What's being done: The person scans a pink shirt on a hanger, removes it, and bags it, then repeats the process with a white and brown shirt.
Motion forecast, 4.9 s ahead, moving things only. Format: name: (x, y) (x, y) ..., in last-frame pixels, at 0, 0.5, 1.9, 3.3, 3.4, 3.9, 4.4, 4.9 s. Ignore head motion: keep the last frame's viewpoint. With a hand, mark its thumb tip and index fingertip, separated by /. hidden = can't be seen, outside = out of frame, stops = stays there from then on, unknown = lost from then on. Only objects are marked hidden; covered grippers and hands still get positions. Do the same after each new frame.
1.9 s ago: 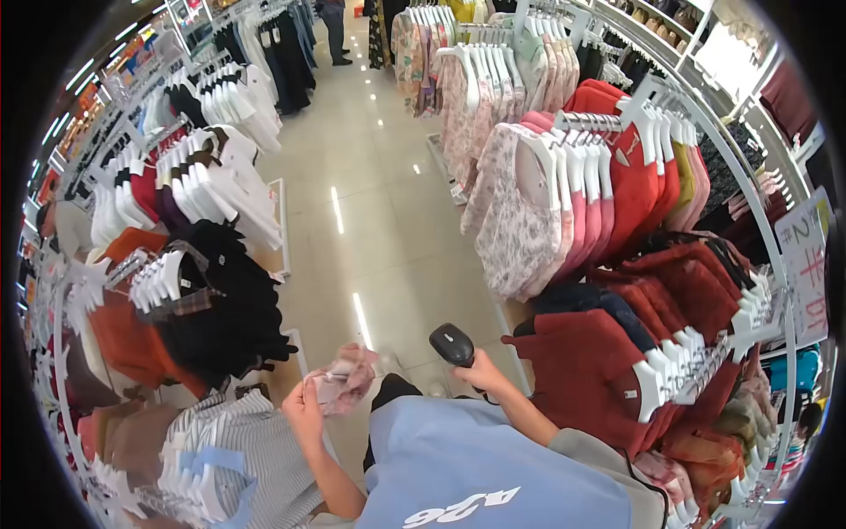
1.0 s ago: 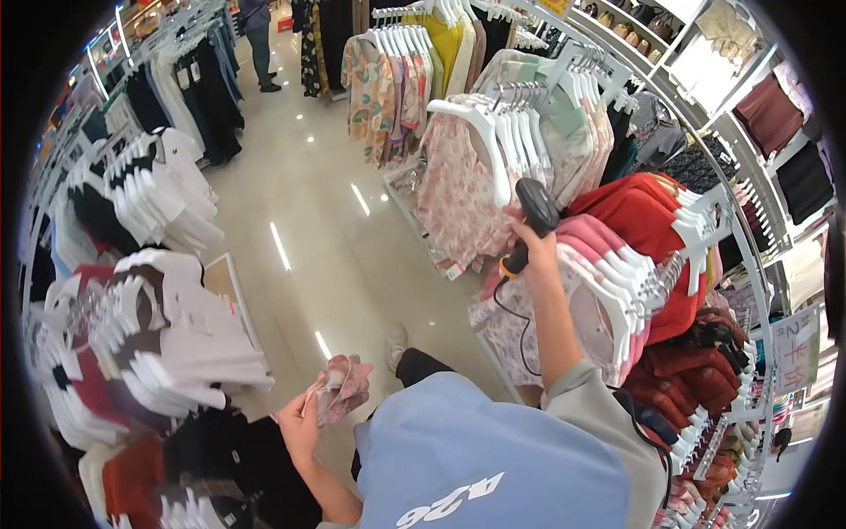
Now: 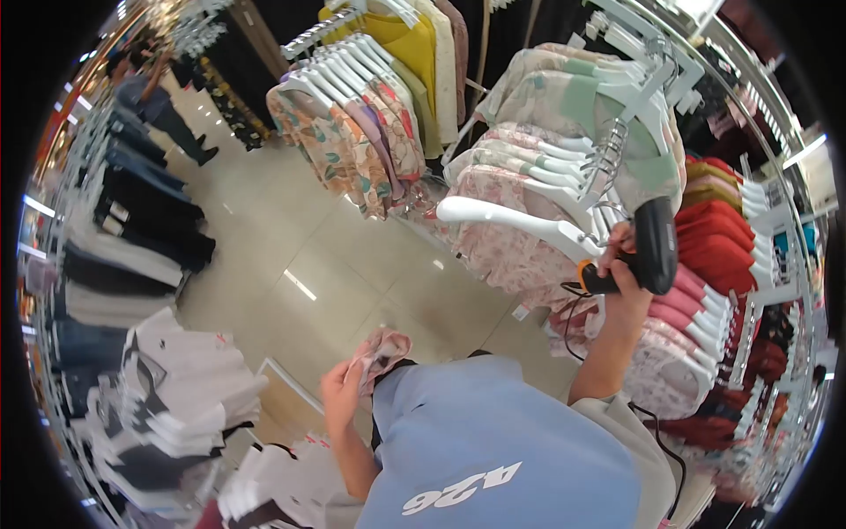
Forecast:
black handheld barcode scanner: (645, 255) (554, 294) outside outside outside outside outside outside
pink floral shirt: (381, 354) (384, 257) outside outside outside outside outside outside
white plastic hanger: (562, 237) (485, 238) (570, 518) outside outside outside outside outside
left hand: (359, 363)/(365, 362) (364, 254)/(376, 257) outside (683, 523)/(686, 519) (685, 524)/(686, 522) (707, 520)/(706, 519) outside outside
right hand: (610, 263)/(627, 242) (556, 289)/(566, 278) outside outside outside outside outside outside

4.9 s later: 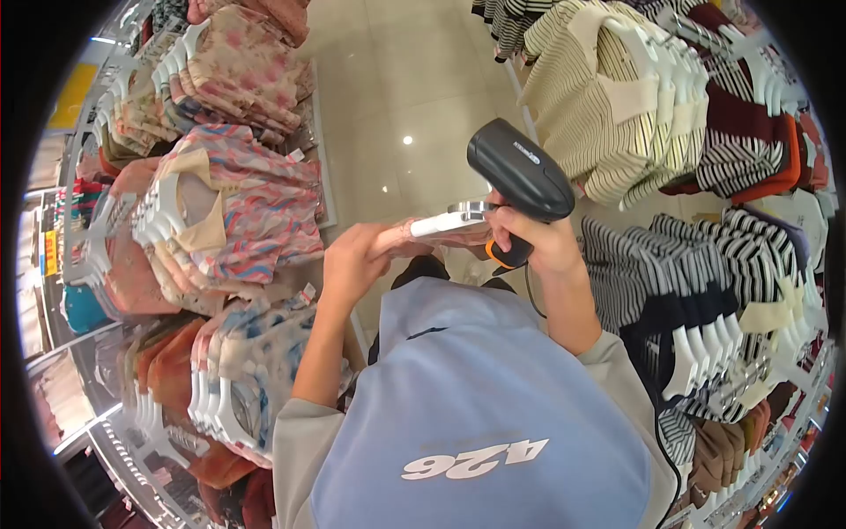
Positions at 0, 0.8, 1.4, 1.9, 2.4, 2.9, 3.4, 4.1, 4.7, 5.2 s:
black handheld barcode scanner: (521, 179) outside outside outside outside (269, 56) (243, 271) (336, 492) outside outside
pink floral shirt: (443, 239) (357, 74) (367, 17) outside (410, 6) (367, 76) (378, 178) (450, 373) (469, 465) (481, 500)
white plastic hanger: (443, 224) (350, 33) outside outside outside (360, 67) (367, 202) (391, 413) (429, 498) (455, 527)
left hand: (392, 255)/(389, 231) (275, 60)/(270, 52) outside outside outside outside (415, 102)/(427, 106) (403, 423)/(414, 439) (449, 507)/(456, 512) outside
right hand: (500, 213)/(497, 201) (383, 3)/outside outside outside outside (258, 50)/(302, 46) (235, 233)/(264, 252) (340, 473)/(354, 490) outside outside

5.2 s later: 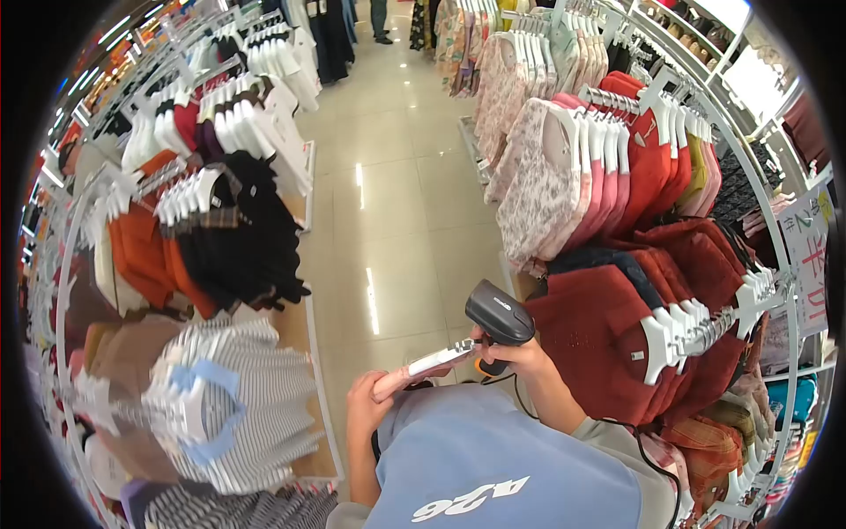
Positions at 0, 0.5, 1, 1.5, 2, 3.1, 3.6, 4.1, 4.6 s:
black handheld barcode scanner: (500, 316) (480, 172) (477, 119) (473, 204) (460, 149) hidden (382, 68) (340, 76) (329, 80)
pink floral shirt: (403, 381) (380, 275) (390, 197) (413, 120) (487, 94) (503, 99) stops
white plastic hanger: (440, 358) (427, 219) (393, 134) (431, 62) (495, 34) (513, 47) stops
white polo shirt with brown collar: (280, 132) (280, 132) (280, 132) (280, 132) (280, 132) (280, 132) (280, 132) (276, 123) (296, 103)
white plastic hanger: hidden hidden hidden hidden hidden (249, 100) (249, 100) (249, 97) (267, 78)
left hand: (388, 396)/(384, 377) (379, 240)/(378, 227) (352, 142)/(347, 139) (389, 57)/(393, 55) (456, 22)/(464, 23) (400, 59)/(401, 60) (321, 74)/(321, 76) (261, 73)/(255, 80) (278, 53)/(270, 64)
right hand: (488, 352)/(478, 323) (469, 190)/(464, 177) (468, 128)/(470, 127) (463, 193)/(465, 199) (468, 147)/(467, 153) (431, 90)/(433, 95) (381, 72)/(384, 74) (343, 77)/(345, 77) (333, 82)/(335, 81)

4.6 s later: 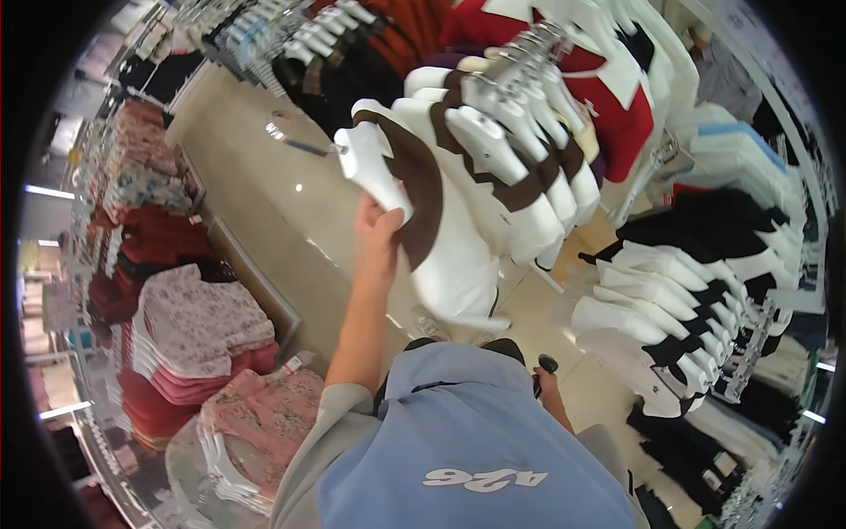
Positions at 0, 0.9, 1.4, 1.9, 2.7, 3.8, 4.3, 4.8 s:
black handheld barcode scanner: (546, 366) (344, 195) (216, 165) (162, 158) (162, 109) (157, 95) (177, 71) (172, 75)
white polo shirt with brown collar: (434, 238) (285, 223) (233, 200) (210, 193) (194, 143) (158, 106) (141, 109) (136, 105)
white plastic hanger: (368, 161) (225, 183) (178, 190) (152, 190) (154, 154) (123, 126) (106, 117) (106, 110)
left hand: (399, 211)/(391, 182) (224, 202)/(230, 186) (188, 171)/(187, 176) (148, 192)/(148, 185) (145, 155)/(144, 150) (126, 126)/(126, 126) (115, 119)/(110, 124) (114, 111)/(110, 117)
right hand: (536, 368)/(536, 372) (341, 212)/(341, 205) (216, 180)/(215, 163) (161, 171)/(164, 167) (163, 111)/(162, 114) (155, 103)/(156, 100) (174, 76)/(175, 75) (171, 77)/(172, 76)

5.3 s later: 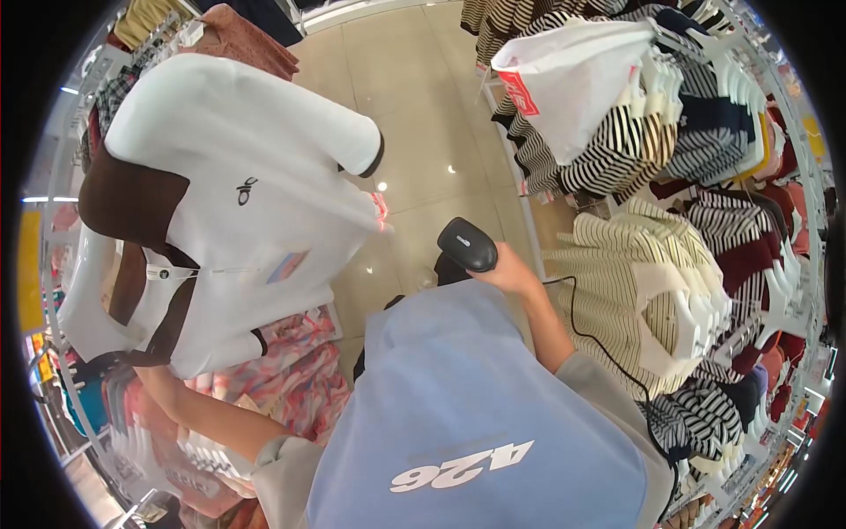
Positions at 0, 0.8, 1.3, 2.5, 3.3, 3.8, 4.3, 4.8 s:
black handheld barcode scanner: (467, 246) (378, 64) outside outside outside (222, 186) (193, 359) (310, 484)
white polo shirt with brown collar: (231, 212) (179, 151) (293, 15) outside (336, 12) (372, 66) (397, 287) (499, 431)
white plastic hanger: (85, 304) (53, 193) (267, 21) outside outside (279, 150) (293, 327) (379, 461)
left hand: (146, 333)/(126, 321) (82, 190)/(68, 201) (240, 34)/(236, 33) outside (322, 3)/(325, 19) (420, 41)/(440, 65) (435, 291)/(428, 312) (509, 448)/(499, 451)
right hand: (469, 272)/(472, 259) (393, 71)/(389, 69) outside outside outside (230, 161)/(239, 178) (177, 344)/(203, 346) (306, 485)/(315, 473)

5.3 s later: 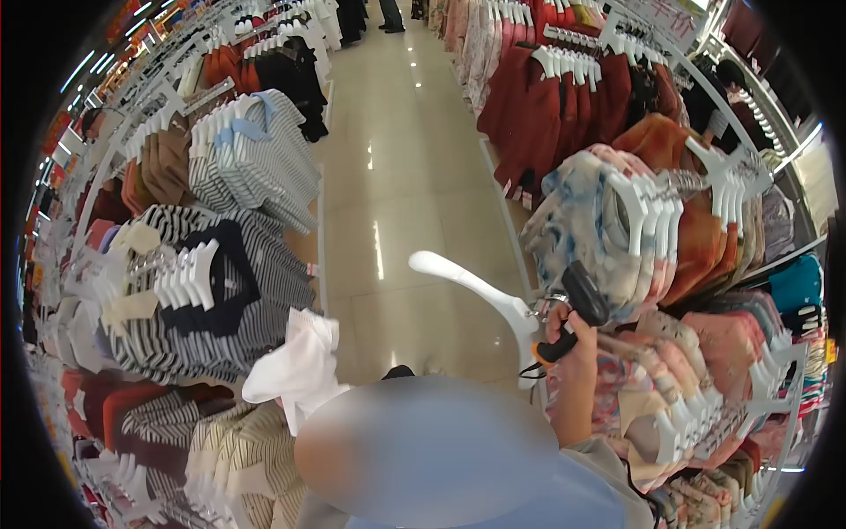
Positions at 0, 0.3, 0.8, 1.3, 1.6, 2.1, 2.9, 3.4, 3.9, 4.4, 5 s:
black handheld barcode scanner: (579, 304) (521, 201) (429, 82) (406, 46) (392, 23) (405, 18) outside outside outside (410, 5) (376, 30)
white polo shirt with brown collar: (301, 368) (374, 316) (390, 162) (377, 100) (367, 72) (350, 40) (405, 0) outside outside (424, 10) (390, 25)
white plastic hanger: (509, 307) (466, 242) (395, 146) (382, 96) (370, 63) (357, 44) (414, 8) outside (456, 5) (475, 7) (475, 7)
left hand: (352, 378)/(364, 364) (374, 326)/(384, 319) (390, 152)/(403, 143) (373, 83)/(386, 96) (356, 62)/(367, 69) (343, 34)/(355, 38) unknown
right hand: (571, 315)/(564, 312) (515, 211)/(510, 209) (422, 86)/(421, 95) (401, 49)/(399, 52) (387, 26)/(386, 25) (402, 21)/(406, 19) outside outside outside (410, 3)/(412, 5) (384, 23)/(382, 28)

